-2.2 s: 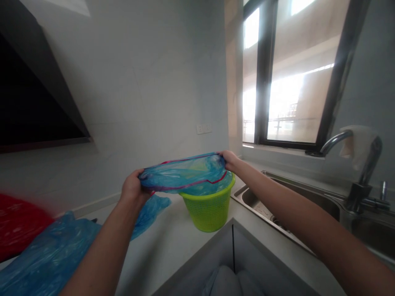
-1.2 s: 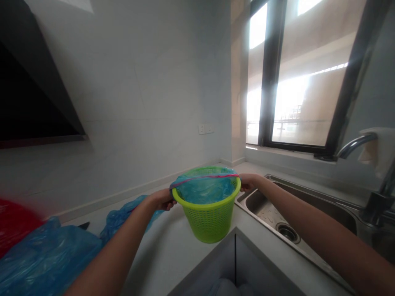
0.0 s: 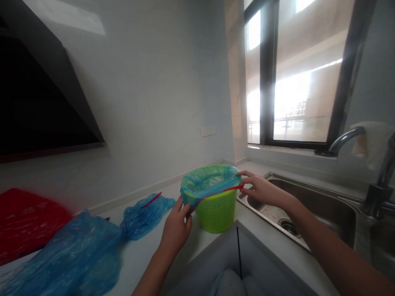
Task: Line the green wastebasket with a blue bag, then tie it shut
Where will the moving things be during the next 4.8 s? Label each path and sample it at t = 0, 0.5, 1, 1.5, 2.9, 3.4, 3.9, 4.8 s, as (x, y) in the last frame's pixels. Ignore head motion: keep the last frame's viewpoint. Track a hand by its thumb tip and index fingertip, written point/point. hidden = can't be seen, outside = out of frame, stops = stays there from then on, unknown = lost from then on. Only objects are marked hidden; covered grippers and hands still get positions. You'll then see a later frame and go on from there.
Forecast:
blue bag with red drawstring: (210, 183) (211, 183) (212, 186) (213, 187) (206, 184) (207, 183) (206, 184) (202, 183)
green plastic wastebasket: (215, 206) (215, 206) (215, 206) (214, 206) (208, 205) (208, 205) (207, 205) (204, 204)
left hand: (188, 215)/(193, 215) (196, 207)/(197, 201) (184, 190)/(185, 195) (193, 182)/(192, 185) (175, 172)/(175, 172) unknown
right hand: (241, 189)/(238, 193) (245, 186)/(239, 186) (248, 173)/(249, 181) (241, 183)/(244, 185) (231, 165)/(234, 171) (227, 170)/(239, 175) (229, 168)/(238, 174) (229, 188)/(232, 191)

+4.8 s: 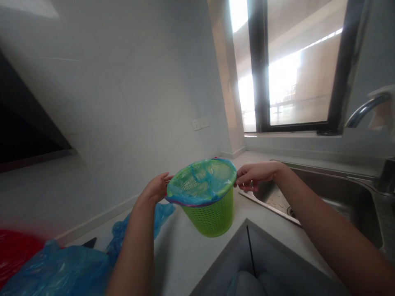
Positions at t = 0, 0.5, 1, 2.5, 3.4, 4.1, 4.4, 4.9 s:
blue bag with red drawstring: (202, 183) (198, 178) (196, 179) (196, 176) (192, 175) (195, 190) (196, 188) (198, 185)
green plastic wastebasket: (207, 207) (204, 203) (202, 200) (203, 198) (204, 195) (211, 207) stops
left hand: (173, 176)/(176, 179) (182, 185)/(182, 181) (170, 174)/(172, 176) unknown
right hand: (236, 185)/(240, 189) (228, 177)/(234, 177) (224, 181)/(228, 183) (229, 163)/(229, 165) (221, 166)/(224, 173) (226, 162)/(224, 165) (229, 164)/(228, 165) (229, 160)/(225, 161)

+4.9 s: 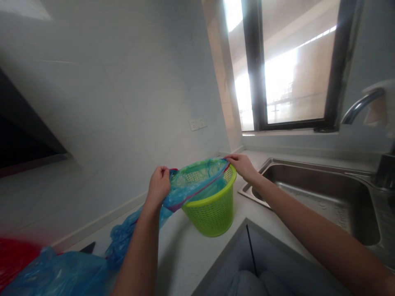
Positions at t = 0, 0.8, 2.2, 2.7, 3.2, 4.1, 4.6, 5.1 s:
blue bag with red drawstring: (196, 186) (196, 183) (194, 184) (196, 184) (197, 178) (191, 175) (195, 177) (196, 179)
left hand: (168, 171)/(169, 173) (172, 176)/(168, 170) (166, 175)/(162, 178) (168, 172)/(165, 175) (159, 170)/(160, 173) (136, 162)/(131, 163) (148, 160)/(148, 165) (146, 158)/(142, 164)

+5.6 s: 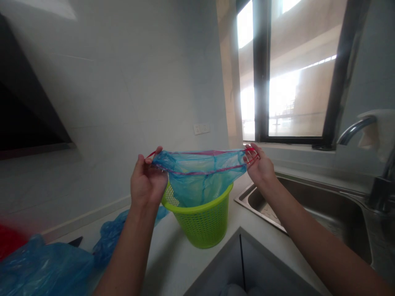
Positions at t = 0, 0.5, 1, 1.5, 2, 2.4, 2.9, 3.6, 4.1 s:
blue bag with red drawstring: (199, 175) (200, 184) (197, 182) (204, 189) (199, 196) (201, 191) (204, 192) (193, 194) (197, 178)
left hand: (145, 153)/(150, 166) (160, 155)/(164, 158) (160, 162)/(141, 149) (183, 162)/(189, 174) (188, 165)/(185, 167) (198, 167)/(198, 169) (204, 175)/(205, 172) (195, 172)/(196, 172) (159, 161)/(156, 158)
right hand: (256, 147)/(253, 145) (245, 152)/(247, 148) (240, 155)/(242, 149) (215, 157)/(214, 160) (192, 185)/(195, 187) (201, 163)/(203, 175) (202, 163)/(209, 164) (199, 175)/(198, 182) (229, 154)/(231, 163)

